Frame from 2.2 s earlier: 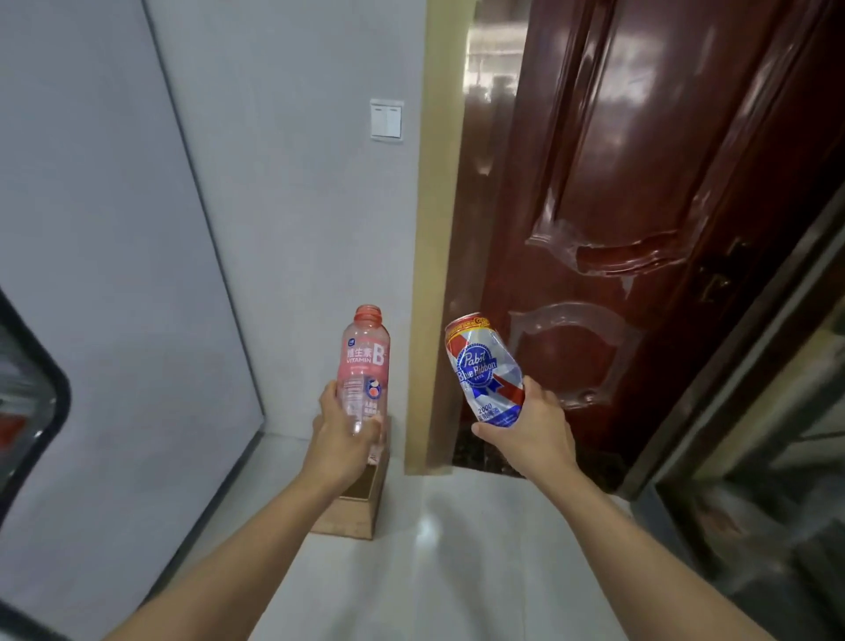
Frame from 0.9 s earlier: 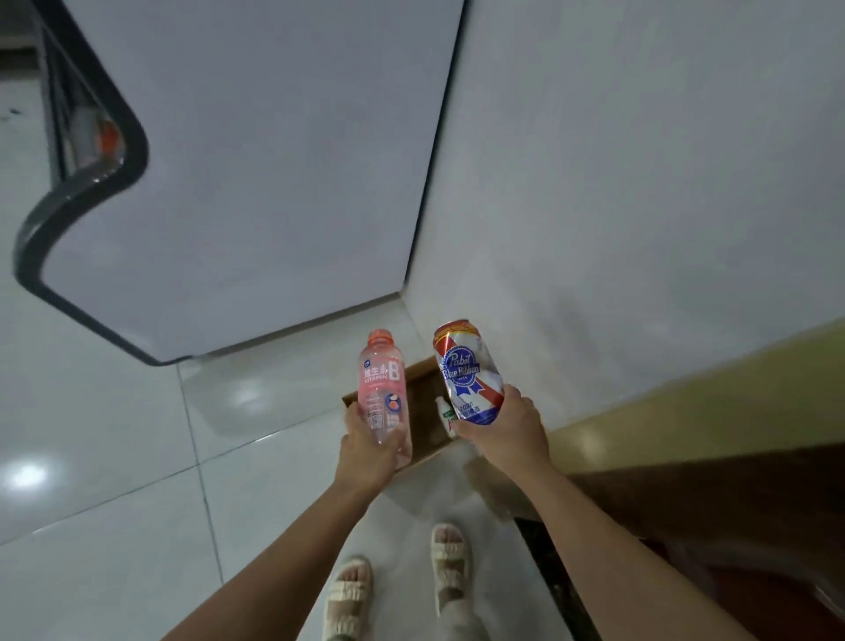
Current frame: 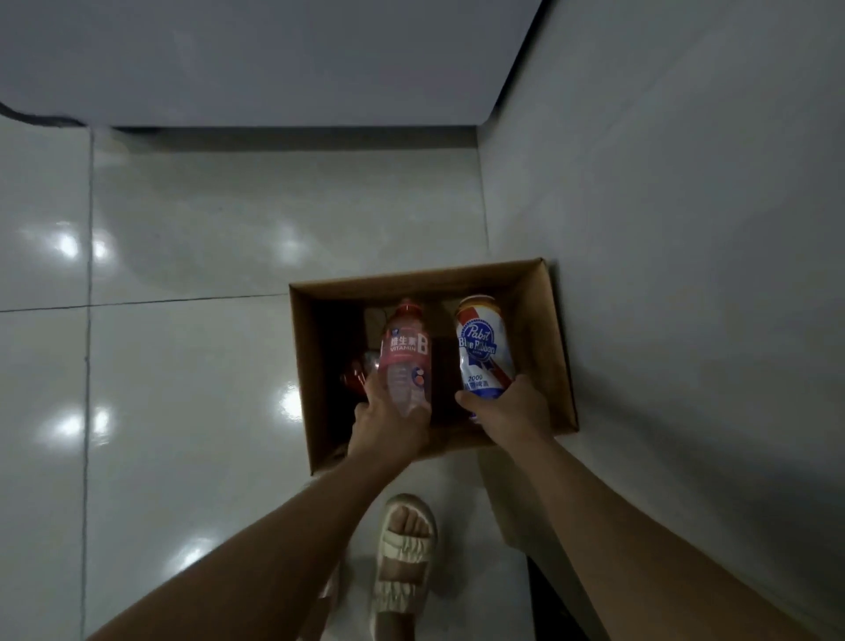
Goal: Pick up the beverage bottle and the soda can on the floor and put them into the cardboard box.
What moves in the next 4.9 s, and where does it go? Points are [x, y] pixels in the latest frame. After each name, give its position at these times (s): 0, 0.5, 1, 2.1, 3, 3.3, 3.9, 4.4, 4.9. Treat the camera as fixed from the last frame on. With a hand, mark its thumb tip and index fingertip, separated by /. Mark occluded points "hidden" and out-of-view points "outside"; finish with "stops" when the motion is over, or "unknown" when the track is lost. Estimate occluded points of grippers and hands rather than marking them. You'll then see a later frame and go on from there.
dented Pabst Blue Ribbon can: [483, 348] [456, 345] [451, 365] hidden hidden hidden hidden hidden hidden
left hand: [429, 397]/[380, 364] [428, 378]/[391, 359] [425, 383]/[401, 364] unknown
right hand: [452, 393]/[503, 377] [439, 379]/[473, 366] [435, 392]/[476, 357] unknown

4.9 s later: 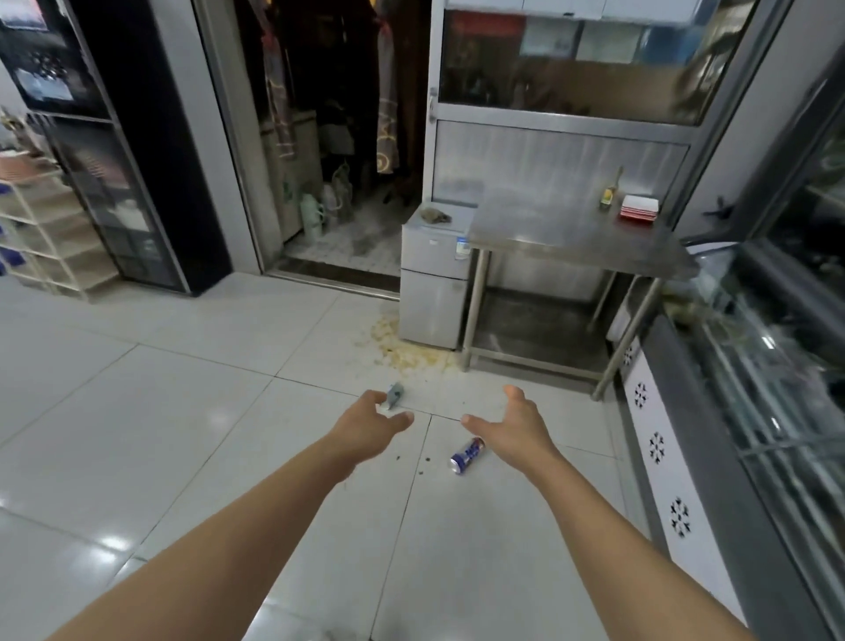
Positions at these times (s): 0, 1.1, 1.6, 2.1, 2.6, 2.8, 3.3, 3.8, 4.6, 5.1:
tall Pabst Blue Ribbon can: [467, 455] [467, 455] [467, 455] [467, 455] [471, 452] [471, 456] [438, 407] [427, 401] [478, 338] [540, 262]
short green and white can: [393, 395] [393, 395] [393, 395] [393, 395] [393, 395] [393, 395] [393, 395] [394, 394] [442, 326] [485, 250]
left hand: [412, 407]/[386, 394] [458, 302]/[451, 305] [467, 344]/[465, 343] [457, 399]/[456, 395] [442, 424]/[442, 418] [438, 425]/[438, 419] [411, 394]/[405, 384] [396, 401]/[386, 393] [444, 329]/[434, 325] [488, 253]/[476, 249]
right hand: [465, 409]/[506, 381] [478, 318]/[506, 325] [475, 357]/[496, 368] [462, 410]/[481, 419] [452, 445]/[477, 455] [451, 450]/[472, 457] [422, 406]/[439, 407] [412, 404]/[428, 403] [458, 338]/[479, 337] [510, 264]/[538, 262]

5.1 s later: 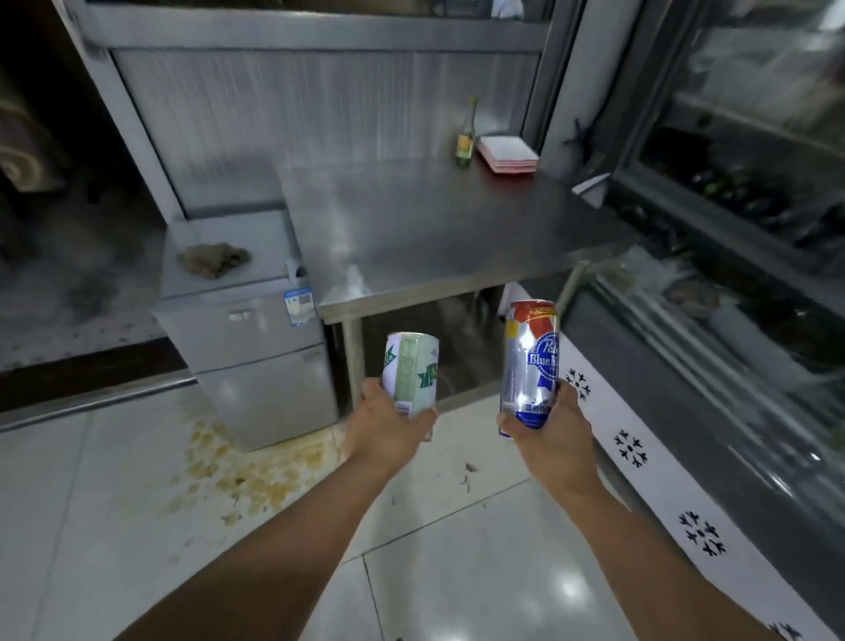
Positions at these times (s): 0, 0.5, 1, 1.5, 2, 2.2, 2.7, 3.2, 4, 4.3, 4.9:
tall Pabst Blue Ribbon can: [531, 366] [785, 345] hidden hidden hidden hidden hidden hidden hidden hidden hidden
short green and white can: [409, 381] [549, 316] outside hidden hidden hidden hidden hidden hidden hidden hidden
left hand: [433, 405]/[391, 392] [579, 371]/[514, 332] outside unknown
right hand: [498, 417]/[543, 382] [694, 421]/[794, 380] unknown

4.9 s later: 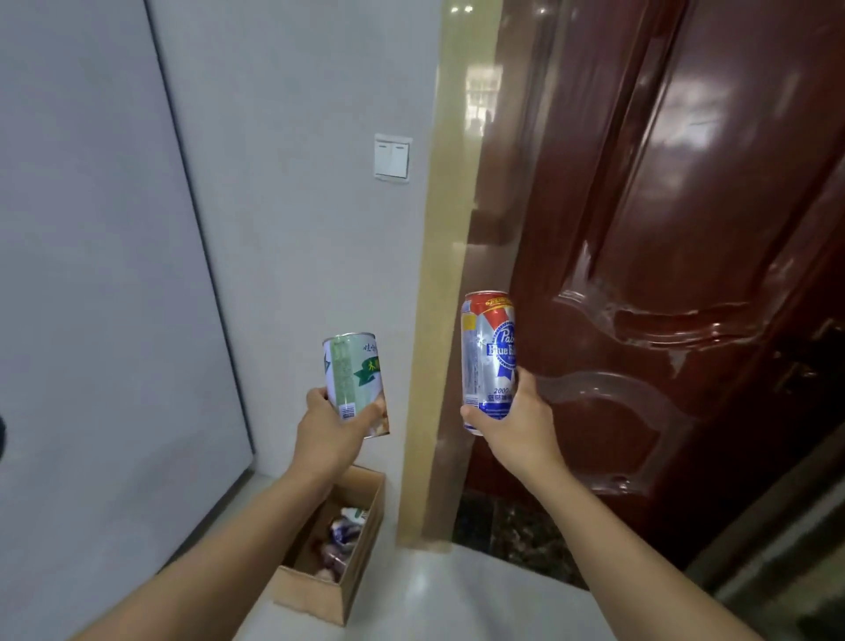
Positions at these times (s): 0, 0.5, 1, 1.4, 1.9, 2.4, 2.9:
tall Pabst Blue Ribbon can: [488, 359] [405, 302] [348, 334] [313, 389] [330, 469] [333, 520] [338, 527]
short green and white can: [355, 382] [319, 341] [306, 380] [277, 431] [306, 503] [321, 550] [325, 549]
left hand: [379, 399]/[343, 394] [342, 349]/[312, 353] [329, 376]/[305, 394] [296, 422]/[278, 445] [320, 491]/[308, 514] [332, 541]/[318, 564] [337, 546]/[316, 566]
right hand: [461, 411]/[502, 372] [395, 338]/[416, 309] [353, 361]/[358, 336] [319, 413]/[323, 391] [336, 487]/[339, 470] [340, 536]/[344, 520] [345, 547]/[346, 524]

